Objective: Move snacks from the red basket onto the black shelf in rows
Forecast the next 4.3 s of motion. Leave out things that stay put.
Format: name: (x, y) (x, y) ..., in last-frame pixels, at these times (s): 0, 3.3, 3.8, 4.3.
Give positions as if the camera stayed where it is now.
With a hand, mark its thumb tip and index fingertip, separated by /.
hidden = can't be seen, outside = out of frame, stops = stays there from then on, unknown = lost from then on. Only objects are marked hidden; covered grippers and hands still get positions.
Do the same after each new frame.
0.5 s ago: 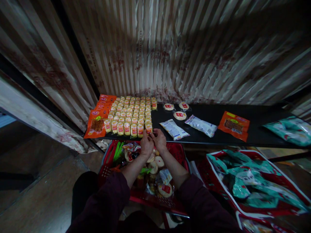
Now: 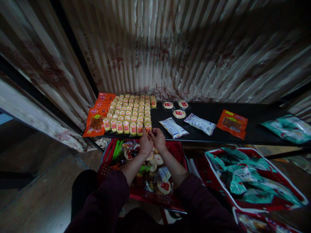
left hand: (148, 136)/(145, 129) (150, 185)/(150, 183) (156, 176)/(155, 171) (155, 176)/(155, 170)
right hand: (151, 132)/(152, 130) (150, 178)/(152, 180) unknown

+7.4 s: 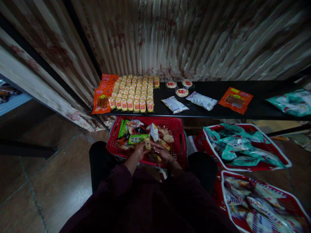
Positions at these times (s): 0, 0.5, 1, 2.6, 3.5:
small yellow cake packet with red label: (148, 144) (147, 145) (147, 146) (152, 143) (163, 114)
left hand: (146, 143)/(147, 142) (145, 144)/(145, 142) (146, 143)/(146, 142) (152, 146)/(149, 144) (161, 119)/(159, 116)

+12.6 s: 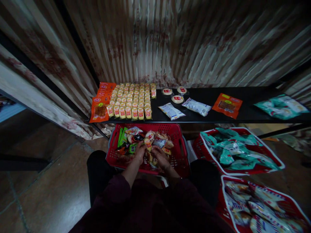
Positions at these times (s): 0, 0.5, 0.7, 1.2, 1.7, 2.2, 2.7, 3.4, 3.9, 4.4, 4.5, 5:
small yellow cake packet with red label: (148, 144) (152, 138) (152, 137) (153, 138) (154, 136) (152, 139) (151, 138) (153, 137) (156, 135) (160, 129) (161, 123) (161, 110)
left hand: (147, 145)/(145, 141) (151, 140)/(149, 134) (152, 140)/(150, 134) (151, 142)/(151, 136) (154, 140)/(152, 138) (154, 141)/(152, 139) (153, 142)/(151, 139) (153, 141)/(152, 137) (155, 142)/(154, 135) (155, 136)/(157, 130) (156, 131)/(158, 125) (159, 116)/(161, 111)
right hand: (152, 149)/(152, 148) (155, 142)/(156, 140) (156, 142)/(157, 139) (156, 142)/(156, 140) (157, 142)/(157, 138) (157, 143)/(154, 139) (154, 142)/(154, 138) (157, 140)/(156, 138) (158, 138)/(157, 136) (163, 132)/(162, 129) (164, 127)/(162, 124) (163, 114)/(161, 111)

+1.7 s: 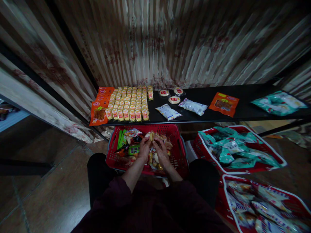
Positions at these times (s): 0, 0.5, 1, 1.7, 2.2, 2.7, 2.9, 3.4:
small yellow cake packet with red label: (151, 137) (150, 140) (149, 139) (151, 137) (154, 136) (157, 130) (157, 124) (157, 111)
left hand: (151, 141)/(150, 139) (151, 142)/(150, 140) (150, 143)/(149, 140) (151, 142)/(150, 138) (153, 143)/(151, 136) (153, 136)/(155, 131) (153, 132)/(155, 126) (155, 117)/(157, 112)
right hand: (154, 142)/(154, 139) (155, 144)/(151, 140) (152, 143)/(151, 139) (154, 141)/(153, 139) (155, 139)/(155, 137) (160, 133)/(159, 130) (160, 128)/(159, 125) (159, 115)/(158, 112)

